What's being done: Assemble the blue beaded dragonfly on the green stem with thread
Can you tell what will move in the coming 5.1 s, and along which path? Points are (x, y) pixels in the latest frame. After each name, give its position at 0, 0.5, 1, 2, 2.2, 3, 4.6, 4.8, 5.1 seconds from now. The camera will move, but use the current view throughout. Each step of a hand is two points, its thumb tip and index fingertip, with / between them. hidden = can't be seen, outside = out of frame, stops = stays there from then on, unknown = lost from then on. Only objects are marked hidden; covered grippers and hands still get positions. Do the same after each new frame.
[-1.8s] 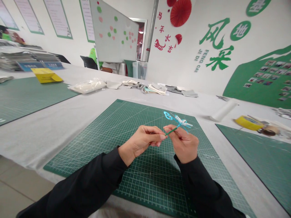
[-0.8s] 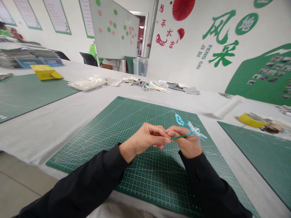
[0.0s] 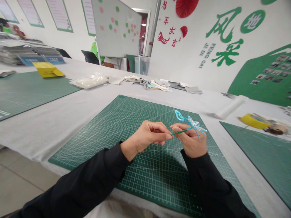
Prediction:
blue beaded dragonfly on green stem: (188, 129) (184, 126) (188, 130) (171, 111) (169, 111) (166, 113) (151, 103) (145, 98) (161, 108)
left hand: (173, 137)/(171, 138) (172, 134)/(169, 136) (174, 138)/(171, 139) (165, 123)/(162, 124) (163, 122)/(161, 123) (156, 121)/(158, 121) (148, 116)/(150, 115) (145, 111)/(148, 109) (155, 119)/(156, 118)
right hand: (173, 127)/(171, 129) (174, 127)/(172, 128) (173, 127)/(170, 131) (171, 128)/(168, 128) (169, 130)/(165, 129) (166, 135)/(165, 137) (232, 130)/(234, 132) unknown

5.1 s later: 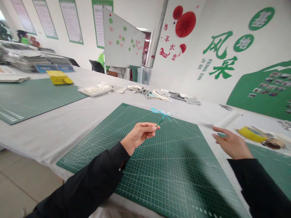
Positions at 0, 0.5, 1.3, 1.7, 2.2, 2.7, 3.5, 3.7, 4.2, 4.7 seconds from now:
blue beaded dragonfly on green stem: (162, 119) (168, 122) (169, 122) (171, 125) (170, 123) (177, 130) (185, 141) (184, 140) (177, 130) (175, 129)
left hand: (156, 129)/(157, 127) (161, 132)/(161, 130) (162, 132)/(162, 130) (163, 133)/(164, 132) (163, 133)/(163, 132) (168, 140)/(166, 141) (172, 146)/(171, 147) (173, 145)/(170, 146) (170, 138)/(165, 140) (169, 136)/(165, 138)
right hand: (210, 135)/(210, 132) (163, 135)/(161, 133) (175, 133)/(168, 127) (167, 136)/(164, 129) (166, 136)/(165, 136) (167, 137)/(168, 139) (169, 136)/(169, 137) (170, 136)/(170, 137) (169, 136)/(169, 137) (169, 138)/(166, 136)

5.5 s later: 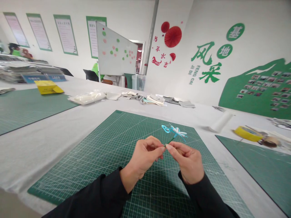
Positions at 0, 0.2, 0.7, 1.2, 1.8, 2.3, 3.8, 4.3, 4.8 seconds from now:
left hand: (169, 149)/(165, 152) (166, 147)/(167, 154) (167, 153)/(168, 158) (166, 152)/(168, 156) (166, 152)/(168, 155) (166, 150)/(165, 155) (164, 149)/(164, 151) stops

